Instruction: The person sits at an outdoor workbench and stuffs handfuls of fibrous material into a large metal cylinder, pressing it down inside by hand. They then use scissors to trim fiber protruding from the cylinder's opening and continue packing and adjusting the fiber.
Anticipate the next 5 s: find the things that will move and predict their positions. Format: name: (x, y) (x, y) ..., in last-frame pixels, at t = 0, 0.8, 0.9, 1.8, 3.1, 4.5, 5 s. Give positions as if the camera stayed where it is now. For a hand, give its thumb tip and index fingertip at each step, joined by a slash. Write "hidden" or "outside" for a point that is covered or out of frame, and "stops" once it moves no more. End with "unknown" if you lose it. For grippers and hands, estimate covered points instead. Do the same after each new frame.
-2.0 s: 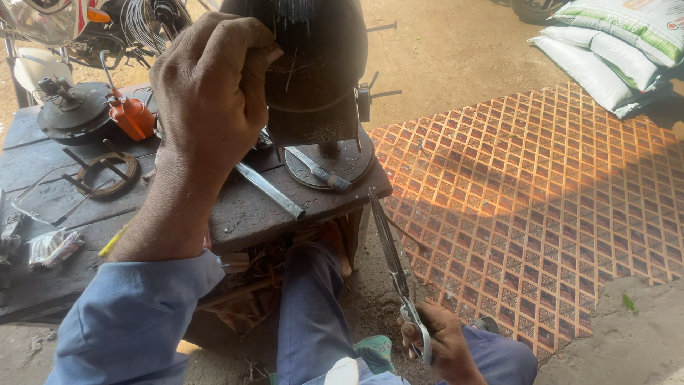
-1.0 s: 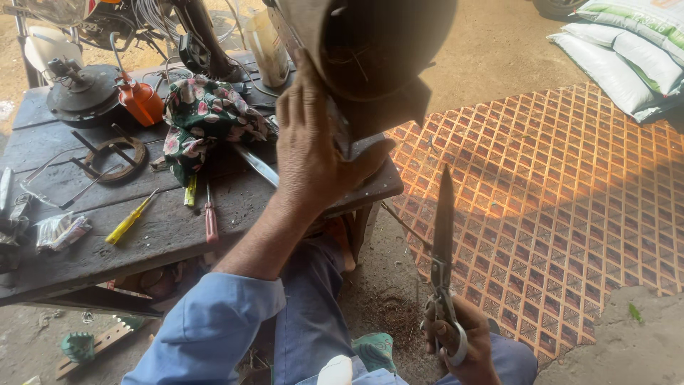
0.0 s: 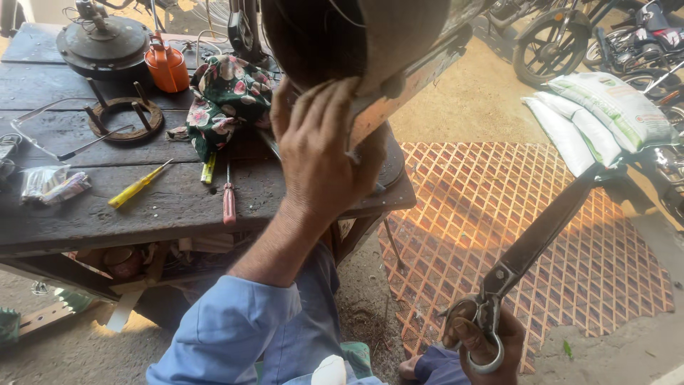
large metal scissors: (507, 273) (464, 290) (463, 291) (548, 183) hidden outside outside
large metal cylinder on swivel cradle: (358, 37) (405, 50) (399, 45) (391, 28) hidden hidden hidden
thin pale wire strand: hidden hidden hidden hidden (368, 150) (491, 345) outside
left hand: (383, 122)/(354, 75) (427, 31)/(432, 28) (423, 27)/(426, 27) (404, 20)/(407, 31) (414, 244)/(420, 244) (475, 360)/(476, 356) outside
right hand: (459, 326)/(461, 319) (436, 329)/(436, 326) (435, 332)/(434, 329) (475, 249)/(495, 266) unknown

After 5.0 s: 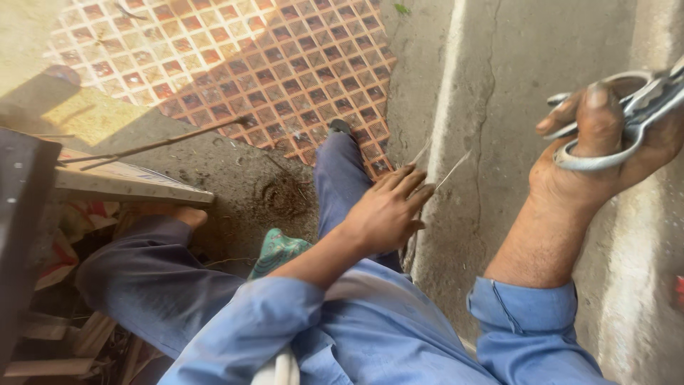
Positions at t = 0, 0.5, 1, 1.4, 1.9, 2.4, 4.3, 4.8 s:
large metal scissors: (639, 112) (464, 24) outside outside (326, 14) (340, 33) hidden hidden
right hand: (594, 95)/(607, 89) (410, 42)/(415, 49) (340, 29)/(350, 34) (323, 74)/(333, 63) (322, 93)/(331, 84) (337, 97)/(344, 91) unknown

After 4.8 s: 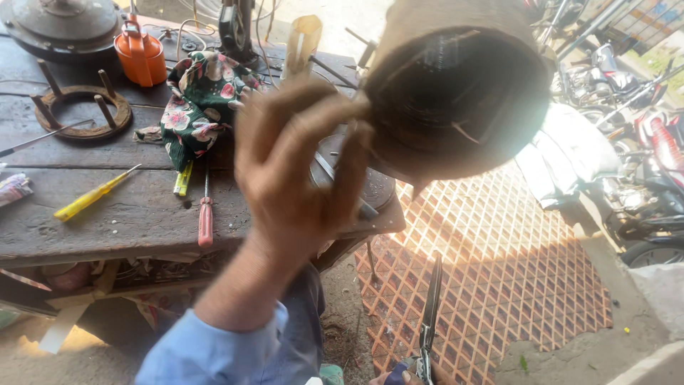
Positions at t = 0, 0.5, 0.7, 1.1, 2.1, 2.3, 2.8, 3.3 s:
large metal scissors: hidden (425, 343) (428, 344) (441, 356) (426, 350) (413, 346) (416, 352) (401, 350)
left hand: (362, 127)/(360, 105) (410, 104)/(393, 86) (391, 117)/(376, 113) (387, 204)/(372, 192) (436, 143)/(462, 101) (440, 126)/(484, 89) (396, 188)/(407, 172) (437, 124)/(439, 107)

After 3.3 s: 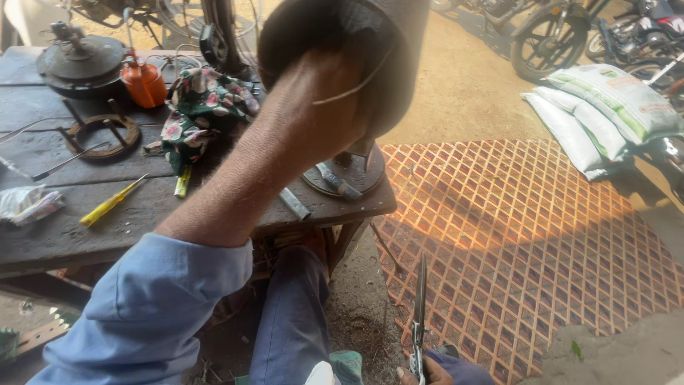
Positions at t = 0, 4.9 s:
large metal scissors: (418, 334) (487, 188)
right hand: (403, 368)/(407, 358) (494, 230)/(495, 257)

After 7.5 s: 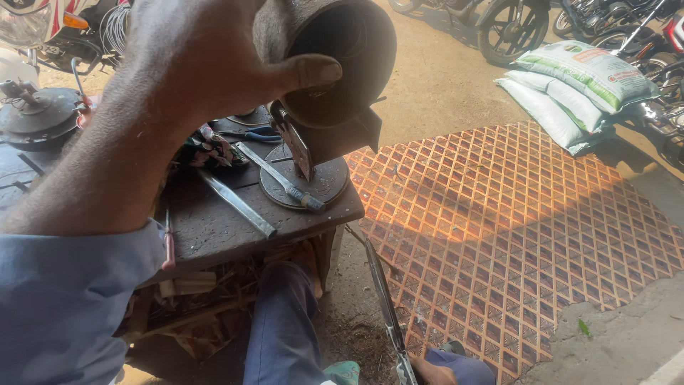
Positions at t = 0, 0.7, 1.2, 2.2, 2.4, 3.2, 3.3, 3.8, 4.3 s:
large metal scissors: (392, 326) (387, 327) (380, 324) (381, 340) (382, 341) (381, 341) (379, 339) (382, 322) (388, 304)
large metal cylinder on swivel cradle: (326, 56) (265, 53) (266, 56) (272, 55) (274, 55) (270, 63) (269, 65) (289, 75) (290, 74)
left hand: (301, 71)/(262, 1) (238, 89)/(198, 17) (299, 138)/(296, 71) (308, 142)/(309, 97) (309, 142)/(313, 94) (302, 146)/(302, 102) (300, 146)/(297, 102) (281, 123)/(281, 76) (259, 84)/(288, 50)
right hand: (406, 374)/(404, 365) (399, 372)/(398, 363) (396, 372)/(394, 363) (391, 384)/(388, 374) (390, 384)/(387, 376) outside/(383, 379) outside/(382, 380) (400, 377)/(387, 359) (401, 362)/(377, 334)

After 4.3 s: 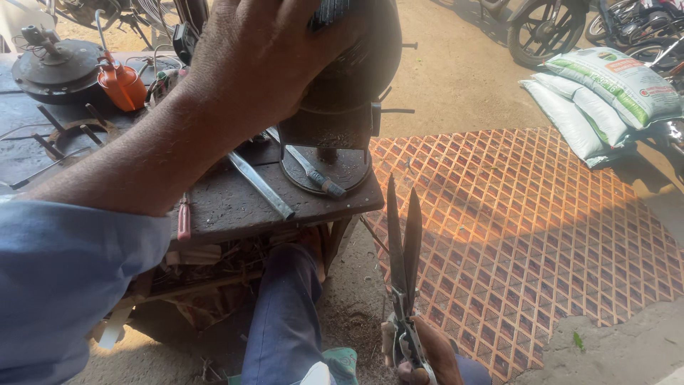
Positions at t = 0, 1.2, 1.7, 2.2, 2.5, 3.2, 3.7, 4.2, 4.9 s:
large metal scissors: (403, 299) (375, 177) (356, 131) (354, 132) (359, 167) (359, 152) (352, 125) (370, 192) (437, 17)
large metal cylinder on swivel cradle: (344, 48) (365, 40) (338, 57) (338, 57) (338, 57) (338, 57) (338, 57) (338, 57) (344, 22)
left hand: (306, 57)/(345, 22) (339, 41)/(332, 40) (322, 196)/(321, 158) (373, 189)/(374, 183) (383, 242)/(368, 226) (371, 214)/(368, 227) (372, 188)/(378, 184) (361, 223)/(340, 184) (362, 64)/(380, 13)
right hand: (415, 360)/(387, 327) (393, 225)/(361, 227) (348, 161)/(349, 196) (333, 168)/(348, 196) (333, 218)/(347, 225) (334, 194)/(350, 214) (333, 161)/(346, 187) (346, 250)/(357, 254) (387, 68)/(412, 84)

